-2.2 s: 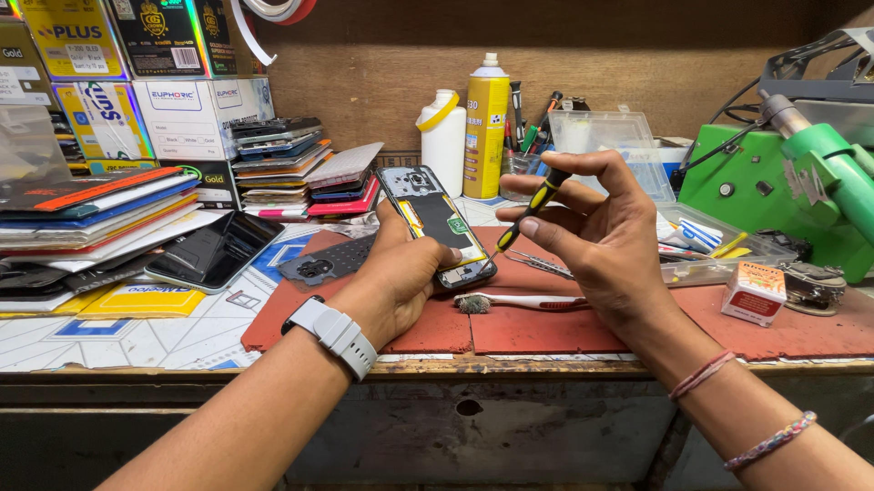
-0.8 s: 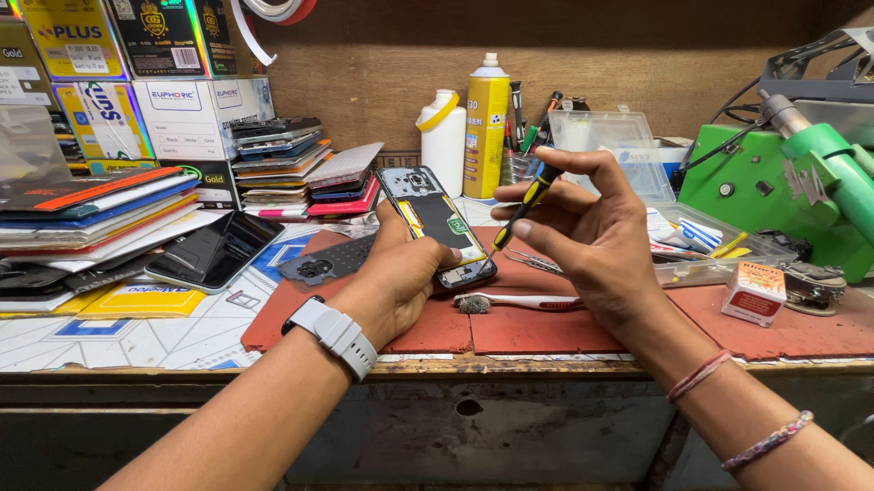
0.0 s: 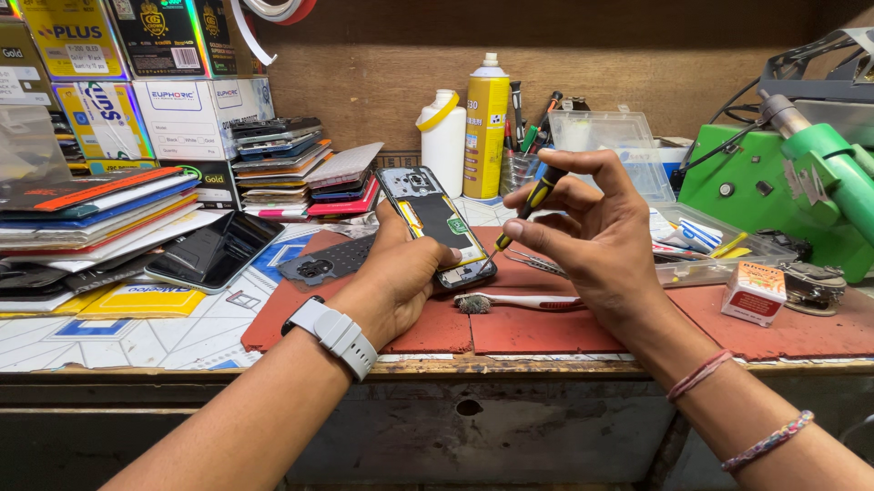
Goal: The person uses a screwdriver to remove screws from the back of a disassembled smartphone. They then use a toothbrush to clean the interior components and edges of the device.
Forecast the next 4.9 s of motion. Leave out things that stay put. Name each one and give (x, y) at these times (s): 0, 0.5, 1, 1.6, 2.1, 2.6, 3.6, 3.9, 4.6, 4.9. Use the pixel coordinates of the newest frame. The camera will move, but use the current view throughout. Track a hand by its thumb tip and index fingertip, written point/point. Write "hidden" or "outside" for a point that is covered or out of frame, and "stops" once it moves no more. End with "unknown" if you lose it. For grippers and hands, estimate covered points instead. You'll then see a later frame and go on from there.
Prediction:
right hand: (516, 231)/(540, 161) (522, 231)/(544, 161) (524, 225)/(548, 163) (520, 224)/(545, 160) (518, 225)/(545, 157) (524, 227)/(548, 160) (533, 211)/(567, 158) (527, 211)/(559, 168) stops

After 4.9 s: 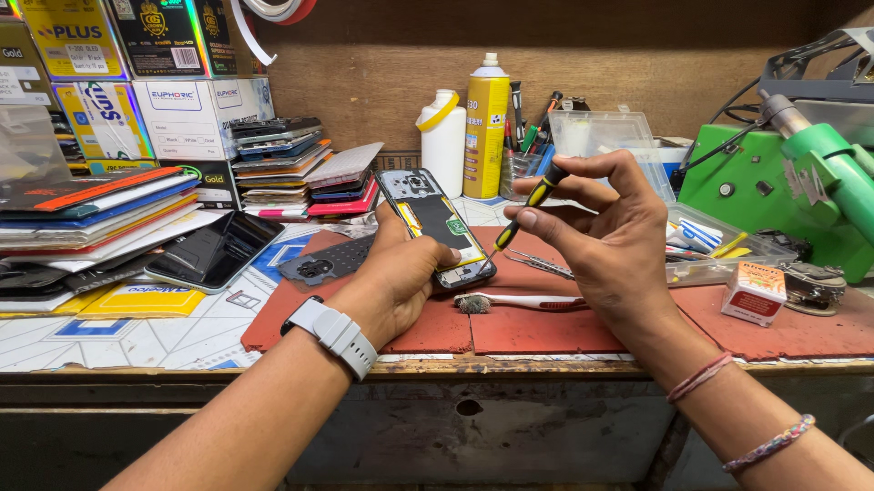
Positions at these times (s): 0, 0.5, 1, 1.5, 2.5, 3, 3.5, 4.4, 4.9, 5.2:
disassembled smartphone: (434, 228) (435, 228) (435, 228) (435, 228) (435, 227) (435, 225) (435, 225) (406, 189) (382, 193) (381, 194)
yellow and black screwdriver: (526, 211) (529, 213) (528, 213) (528, 213) (528, 213) (526, 213) (527, 213) (517, 229) (496, 259) (503, 254)
left hand: (452, 260)/(413, 197) (452, 259)/(413, 197) (451, 260)/(414, 198) (452, 259)/(411, 197) (454, 257)/(415, 196) (454, 258)/(421, 199) (454, 257)/(408, 193) (420, 238)/(372, 142) (407, 233)/(341, 159) (404, 229)/(341, 164)
right hand: (527, 216)/(557, 171) (527, 212)/(561, 171) (525, 216)/(558, 168) (525, 218)/(560, 167) (525, 219)/(560, 168) (525, 221)/(563, 169) (523, 222)/(559, 170) (523, 233)/(522, 216) (496, 266)/(503, 252) (501, 258)/(503, 247)

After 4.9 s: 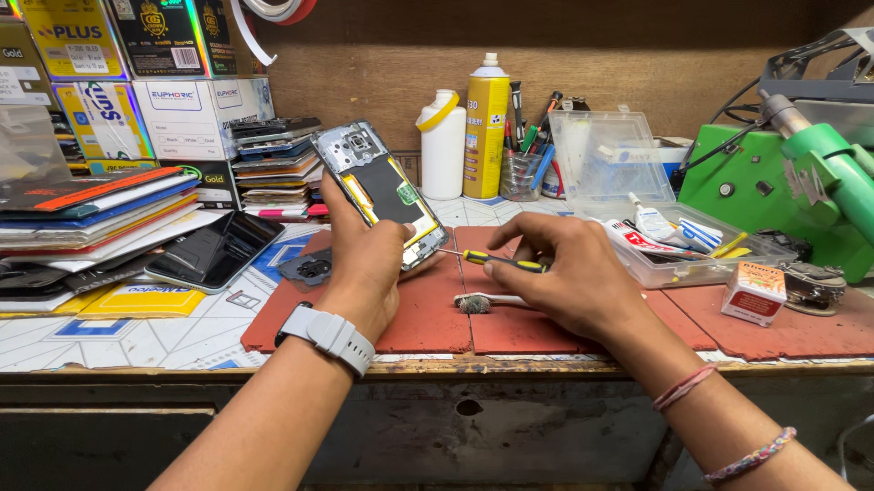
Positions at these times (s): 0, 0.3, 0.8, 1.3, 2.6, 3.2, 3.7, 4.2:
disassembled smartphone: (381, 194) (380, 194) (389, 183) (391, 177) (397, 189) stops
left hand: (406, 233)/(340, 160) (403, 229)/(340, 164) (414, 229)/(348, 146) (417, 227)/(352, 142) (425, 214)/(435, 204) stops
right hand: (494, 265)/(501, 252) (500, 257)/(502, 247) (497, 257)/(501, 250) (498, 257)/(505, 253) (477, 254)/(492, 251) (471, 261)/(491, 252) (473, 261)/(489, 255) (469, 255)/(487, 256)

